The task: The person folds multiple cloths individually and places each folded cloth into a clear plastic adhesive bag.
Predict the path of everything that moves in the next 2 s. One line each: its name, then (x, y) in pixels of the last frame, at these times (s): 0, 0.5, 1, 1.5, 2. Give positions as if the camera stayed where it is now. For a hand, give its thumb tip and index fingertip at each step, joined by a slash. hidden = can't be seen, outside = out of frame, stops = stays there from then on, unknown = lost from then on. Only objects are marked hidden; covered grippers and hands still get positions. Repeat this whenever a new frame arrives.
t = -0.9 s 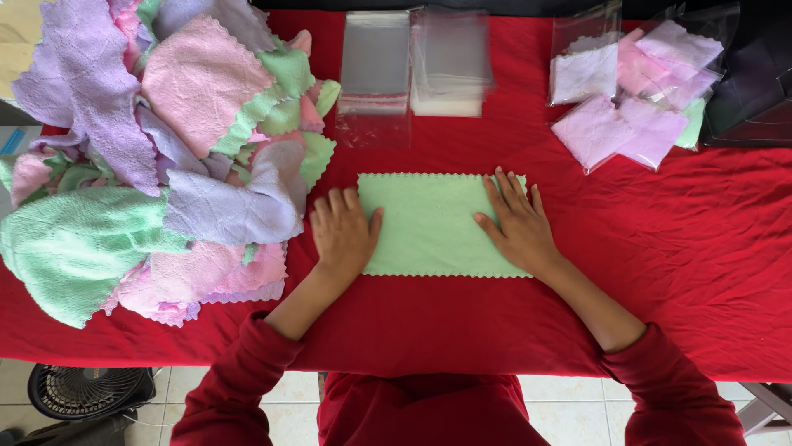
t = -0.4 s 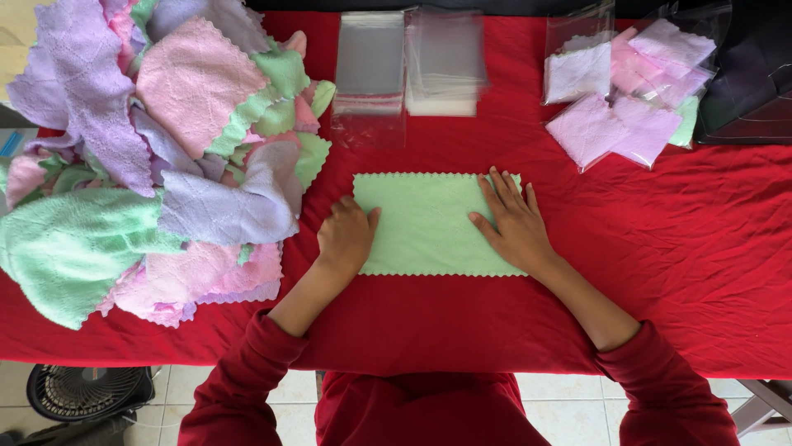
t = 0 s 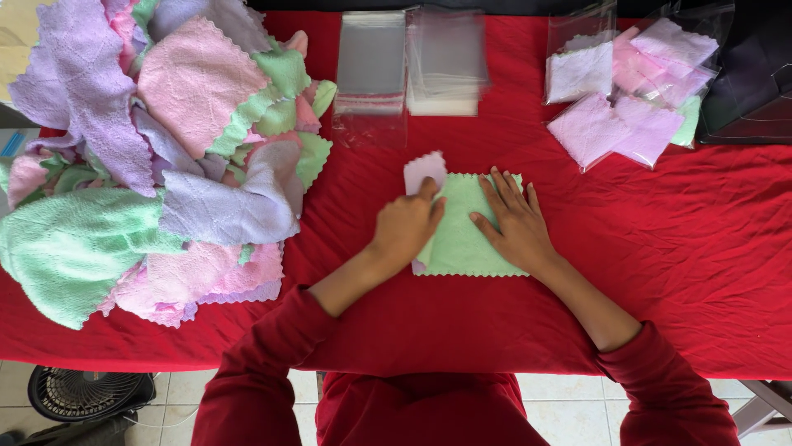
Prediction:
left hand: (442, 204)/(433, 193) (482, 222)/(464, 212) (448, 282)/(449, 200) (435, 189)/(437, 190) (425, 176)/(417, 170)
right hand: (472, 214)/(480, 178) (488, 207)/(491, 175) (514, 234)/(530, 238) (450, 219)/(447, 213) (439, 274)/(431, 252)

